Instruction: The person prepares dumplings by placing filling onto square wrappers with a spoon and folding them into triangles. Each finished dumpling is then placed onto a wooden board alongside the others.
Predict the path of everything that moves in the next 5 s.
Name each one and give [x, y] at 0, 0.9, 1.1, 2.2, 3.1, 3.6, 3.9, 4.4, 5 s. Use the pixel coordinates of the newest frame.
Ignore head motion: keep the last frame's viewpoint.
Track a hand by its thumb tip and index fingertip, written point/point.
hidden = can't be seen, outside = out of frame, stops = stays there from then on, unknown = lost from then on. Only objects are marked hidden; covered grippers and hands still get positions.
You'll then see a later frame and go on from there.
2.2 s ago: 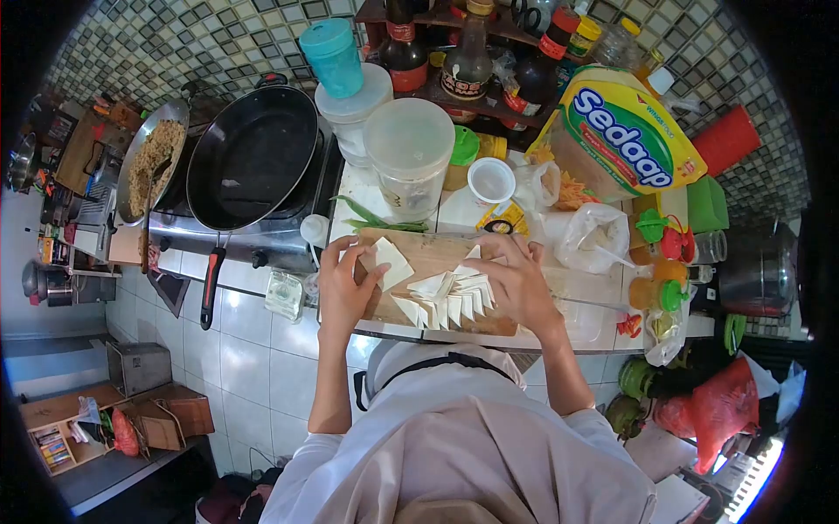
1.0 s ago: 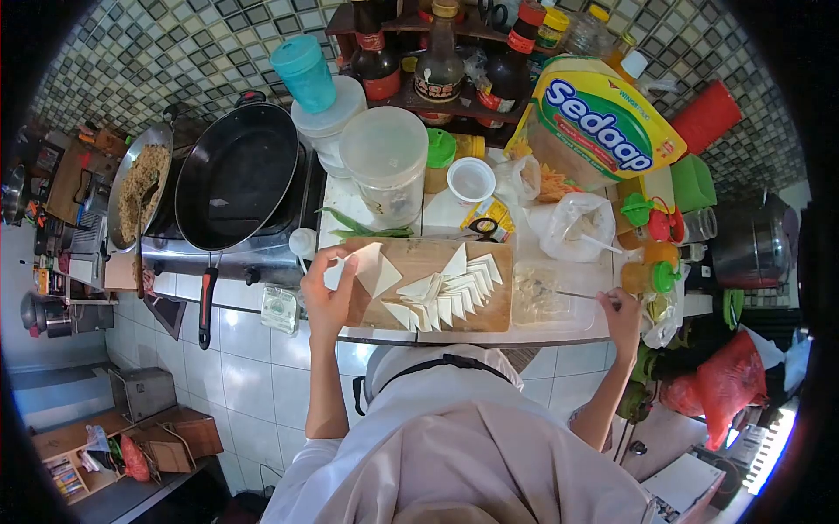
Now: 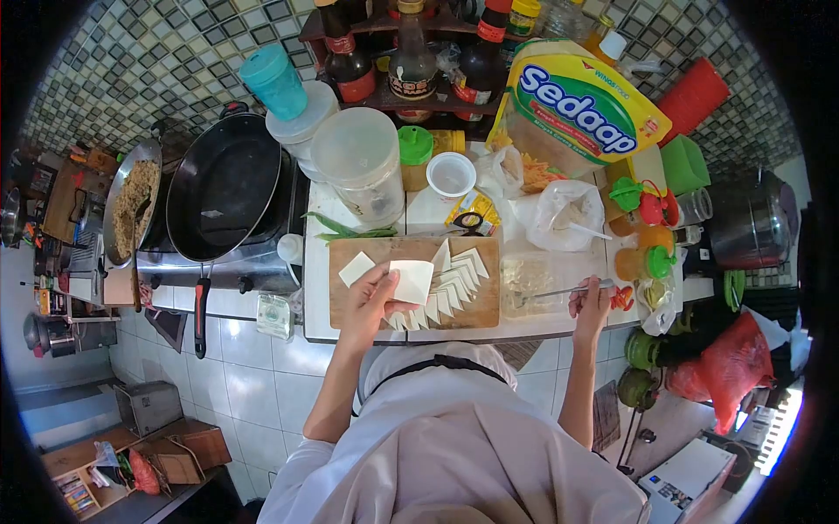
square dumpling wrapper: [412, 282] [519, 281] [522, 280] [511, 273] [510, 268] [495, 260] [474, 247] [474, 250] [475, 254]
long metal spoon: [561, 292] [611, 289] [599, 300] [562, 313] [597, 272] [599, 277] [579, 292] stops
left hand: [394, 272]/[411, 268] [504, 284]/[517, 275] [504, 287]/[517, 273] [493, 279]/[505, 273] [492, 278]/[508, 262] [481, 276]/[495, 258] [446, 261]/[471, 242] [438, 272]/[470, 246] [454, 275]/[475, 250]
right hand: [598, 276]/[582, 288] [675, 293]/[656, 290] [659, 319]/[636, 308] [609, 351]/[601, 327] [663, 295]/[641, 286] [650, 286]/[637, 284] [609, 285]/[627, 276] [490, 289]/[481, 279] [490, 279]/[494, 270]

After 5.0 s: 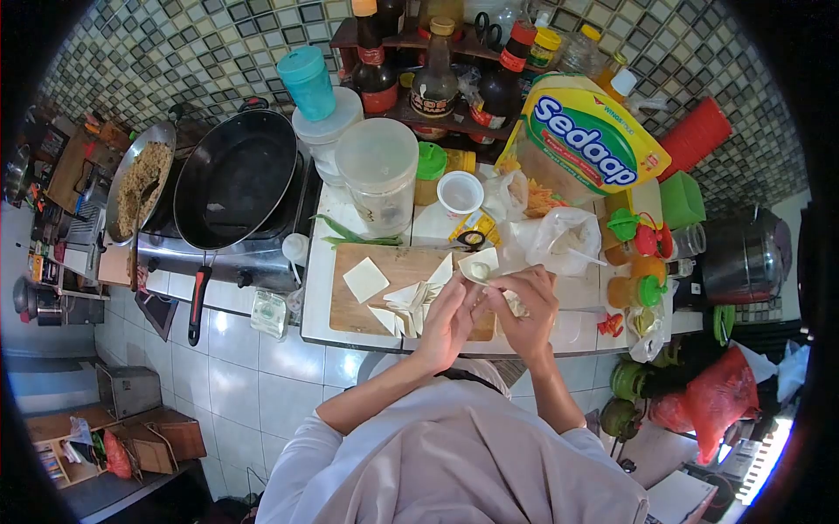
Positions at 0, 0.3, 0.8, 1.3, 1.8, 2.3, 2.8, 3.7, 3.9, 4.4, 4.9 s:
square dumpling wrapper: [480, 267] [480, 278] [481, 280] [480, 282] [471, 287] [475, 322] [493, 362] [380, 354] [366, 317] [389, 291] [402, 274]
left hand: [458, 285]/[479, 263] [473, 289]/[481, 270] [471, 288]/[477, 272] [470, 284]/[475, 277] [446, 277]/[461, 287] [479, 327]/[487, 322] [494, 367]/[504, 356] [369, 325]/[393, 323] [339, 293]/[365, 290] [403, 301]/[399, 309] [413, 289]/[410, 291]
right hand: [492, 292]/[496, 284] [495, 279]/[503, 277] [494, 277]/[502, 277] [492, 276]/[494, 270] [486, 283]/[488, 275] [490, 311]/[489, 304] [500, 345]/[501, 339] [410, 334]/[413, 327] [408, 308]/[410, 302] [418, 292]/[419, 282] [427, 278]/[424, 269]

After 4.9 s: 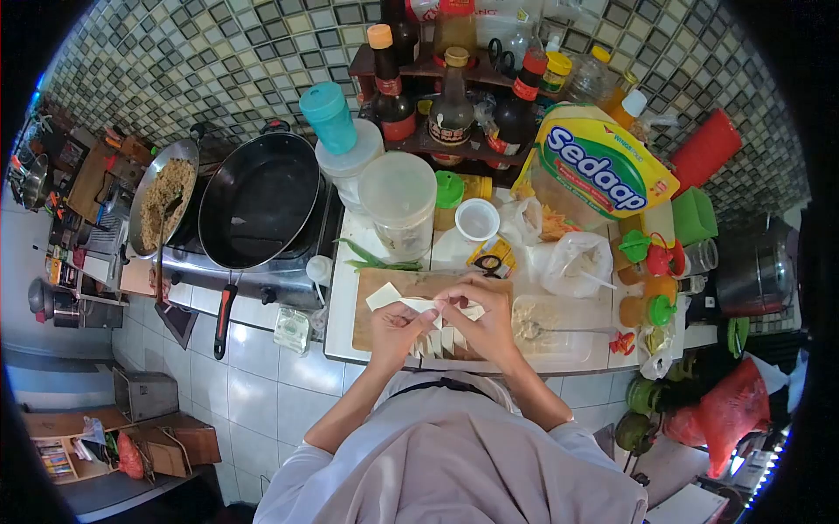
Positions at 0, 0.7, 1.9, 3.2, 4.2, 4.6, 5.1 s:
square dumpling wrapper: [421, 307] [424, 310] [443, 314] stops
square dumpling wrapper: [384, 297] [388, 300] [427, 299] [529, 318] stops
long metal spoon: [570, 330] [570, 330] [563, 326] [614, 336] [591, 350] stops
left hand: [432, 314]/[429, 316] [388, 307]/[373, 284] [420, 293]/[430, 288] [510, 321]/[518, 316] stops
right hand: [444, 306]/[441, 298] [438, 317]/[436, 309] [599, 318]/[583, 322] [667, 352]/[650, 347] [623, 397]/[611, 373] [614, 384]/[605, 374] [619, 394]/[612, 378]

